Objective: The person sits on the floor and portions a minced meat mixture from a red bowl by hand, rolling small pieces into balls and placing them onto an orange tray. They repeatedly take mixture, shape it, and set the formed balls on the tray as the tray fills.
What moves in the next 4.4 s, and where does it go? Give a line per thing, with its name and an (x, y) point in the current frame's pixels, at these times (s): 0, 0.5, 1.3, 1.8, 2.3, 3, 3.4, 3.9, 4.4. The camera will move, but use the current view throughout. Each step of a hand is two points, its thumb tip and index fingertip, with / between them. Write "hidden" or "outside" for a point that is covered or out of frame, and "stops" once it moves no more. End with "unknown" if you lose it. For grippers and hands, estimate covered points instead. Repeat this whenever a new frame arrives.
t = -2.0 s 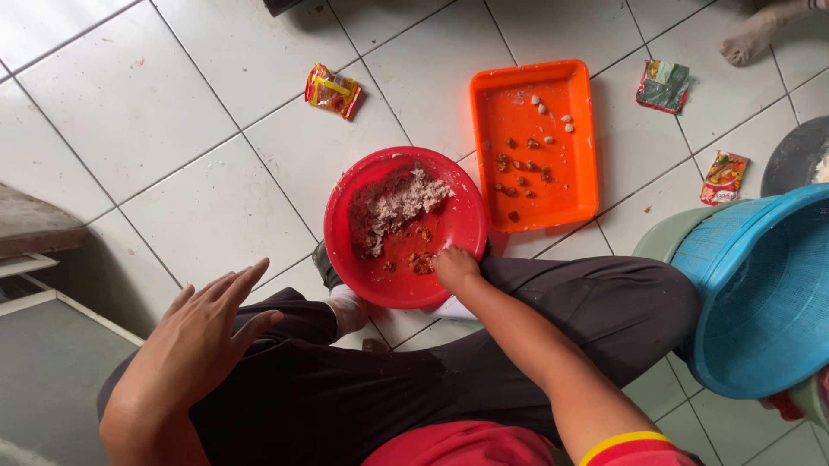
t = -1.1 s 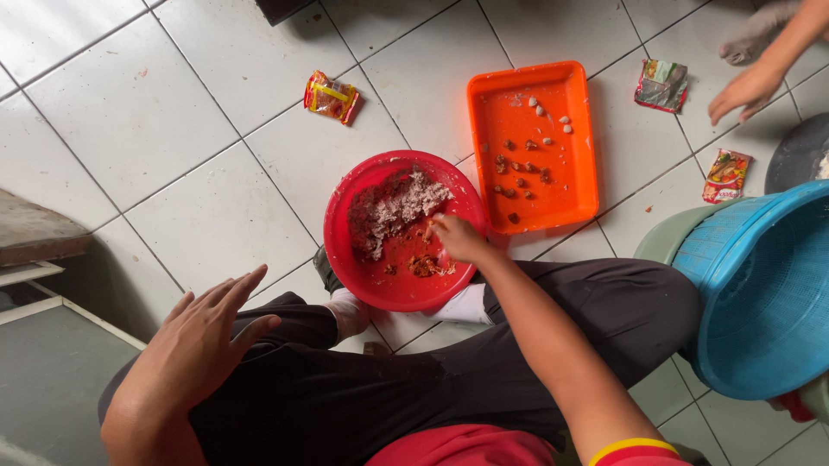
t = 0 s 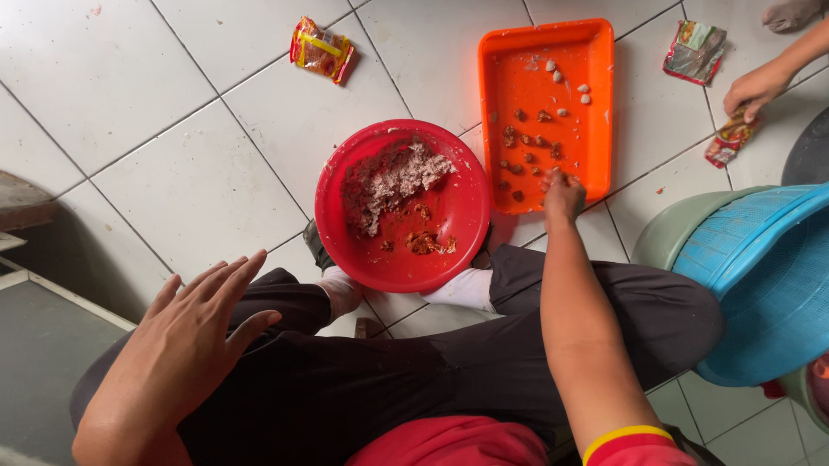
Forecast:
reddish meatball: (551, 179) (509, 173) (545, 191) (514, 198) (512, 199) hidden hidden (508, 204) (508, 204)
right hand: (553, 167)/(544, 171) (500, 163)/(502, 165) (527, 201)/(530, 190) (521, 201)/(526, 185) (516, 208)/(518, 189) (518, 191)/(528, 176) (512, 194)/(524, 166) (510, 179)/(532, 156) (529, 171)/(565, 143)

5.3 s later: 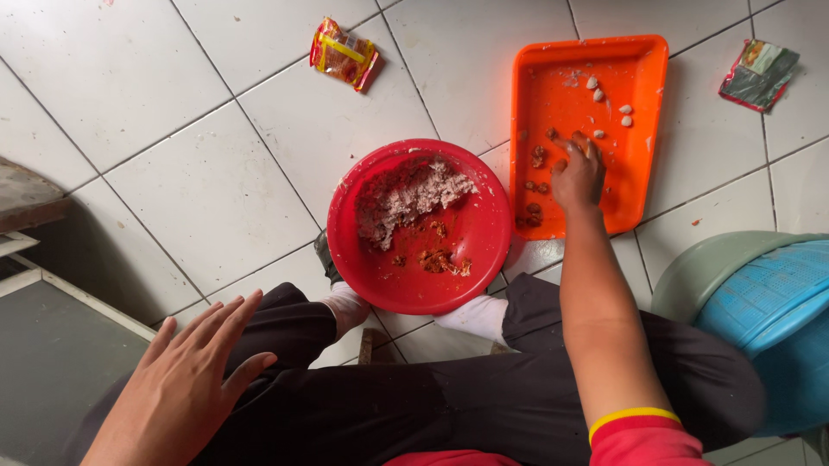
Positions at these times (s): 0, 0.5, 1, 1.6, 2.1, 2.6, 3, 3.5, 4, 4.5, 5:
reddish meatball: hidden hidden hidden (436, 279) (435, 275) (437, 254) (442, 251) (500, 215) (552, 216) (539, 226) (539, 226)
left hand: (271, 358)/(253, 286) (279, 362)/(265, 283) (271, 385)/(252, 310) (257, 388)/(235, 316) (253, 392)/(235, 312) (255, 381)/(242, 305) (251, 383)/(240, 307) (248, 388)/(238, 310) (253, 384)/(243, 309) (250, 390)/(234, 317) (251, 387)/(240, 311)
right hand: (561, 163)/(556, 142) (548, 171)/(548, 160) (455, 264)/(460, 262) (451, 277)/(452, 277) (446, 276)/(441, 273) (442, 243)/(437, 244) (443, 247)/(444, 246) (514, 188)/(505, 198) (584, 182)/(579, 178) (430, 267)/(428, 246) (442, 265)/(439, 262)

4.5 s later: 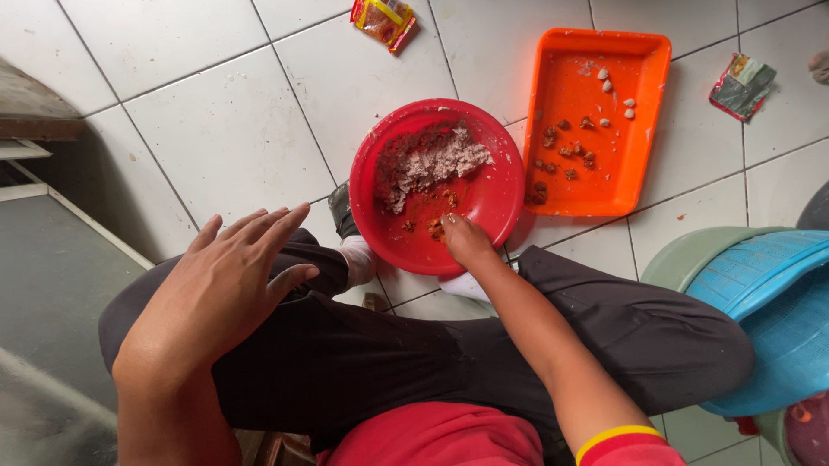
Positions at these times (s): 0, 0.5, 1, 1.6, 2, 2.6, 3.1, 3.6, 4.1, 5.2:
reddish meatball: (438, 229) (448, 231) (453, 230) (461, 231) (480, 204) (565, 187) (556, 184) stops
reddish meatball: hidden hidden hidden hidden hidden hidden hidden (450, 240) (452, 239) (472, 220)
right hand: (443, 234)/(442, 214) (456, 231)/(453, 229) (463, 238)/(462, 233) (470, 242)/(472, 243) (480, 205)/(488, 204) (575, 169)/(563, 183) (503, 193)/(500, 191) (455, 244)/(458, 245) (459, 247)/(456, 247) (474, 228)/(468, 222)

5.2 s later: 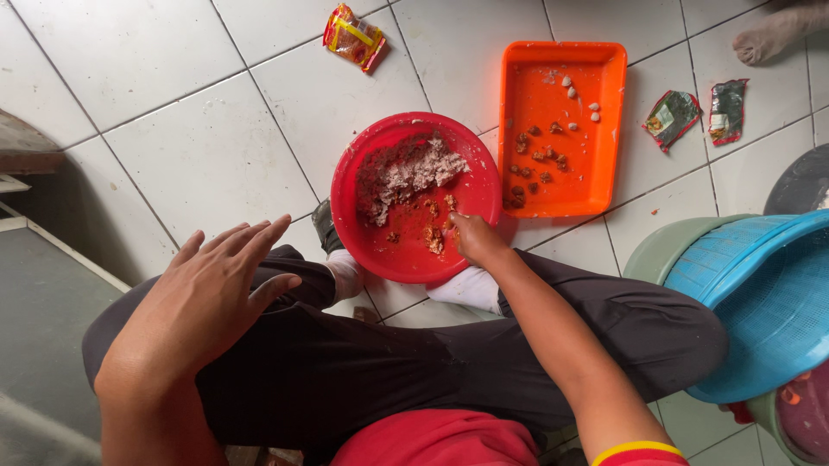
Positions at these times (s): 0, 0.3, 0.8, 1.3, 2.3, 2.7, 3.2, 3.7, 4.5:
reddish meatball: (452, 225) (455, 228) (454, 216) (463, 215) (544, 191) stops
reddish meatball: hidden hidden hidden hidden (387, 234) (377, 236) (416, 201) (418, 186) (446, 236)
right hand: (457, 234)/(451, 229) (460, 234)/(459, 233) (447, 223)/(447, 222) (467, 218)/(463, 214) (448, 214)/(438, 205) (386, 247)/(385, 224) (427, 223)/(423, 222) (423, 208)/(428, 203) (450, 250)/(451, 249)

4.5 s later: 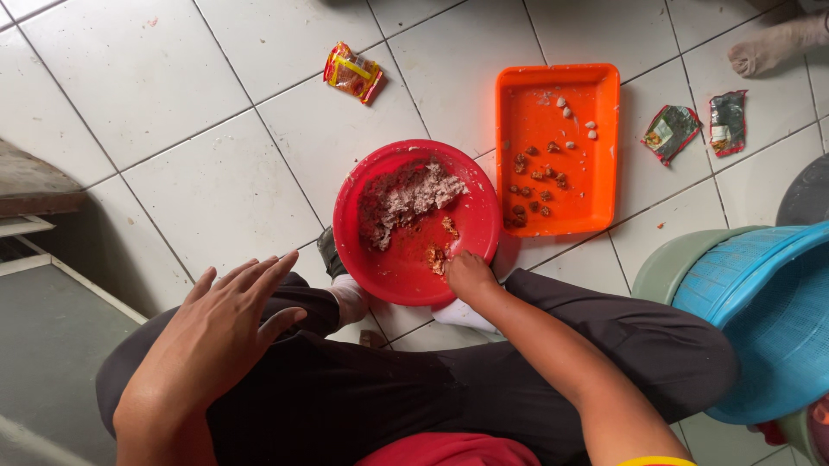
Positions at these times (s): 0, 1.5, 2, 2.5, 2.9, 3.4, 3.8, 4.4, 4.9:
reddish meatball: (444, 264) (486, 237) (567, 210) (563, 216) stops
reddish meatball: hidden hidden hidden (437, 264) (426, 278) (444, 240) (452, 227) (562, 195) (559, 202)
right hand: (455, 272)/(456, 272) (485, 229)/(477, 229) (573, 187)/(566, 184) (444, 259)/(447, 263) (427, 278)/(426, 271) (440, 248)/(446, 249) (452, 223)/(453, 237) (567, 188)/(568, 180) (447, 245)/(447, 221)

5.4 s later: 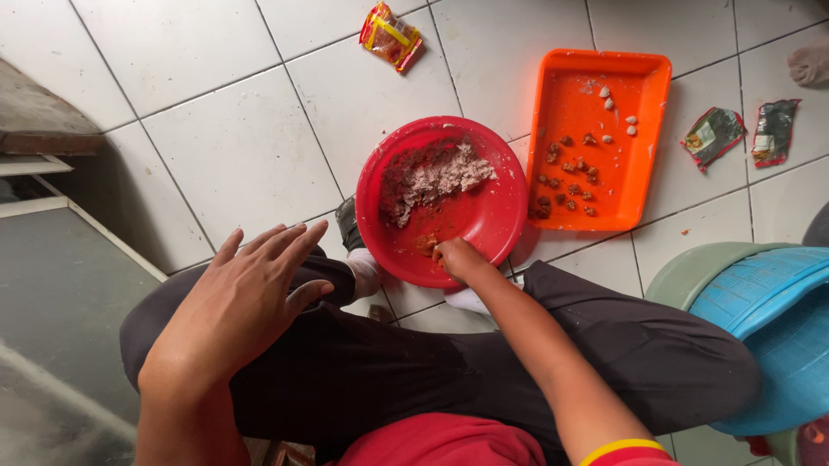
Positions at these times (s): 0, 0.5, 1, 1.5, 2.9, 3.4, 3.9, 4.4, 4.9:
reddish meatball: hidden hidden (459, 241) (467, 246) (488, 236) (575, 200) (606, 200) (605, 193) (605, 193)
right hand: (443, 260)/(437, 260) (430, 239)/(432, 234) (450, 247)/(450, 246) (455, 248)/(456, 244) (463, 234)/(466, 229) (561, 173)/(551, 191) (602, 182)/(595, 182) (454, 256)/(455, 258) (459, 256)/(458, 256)

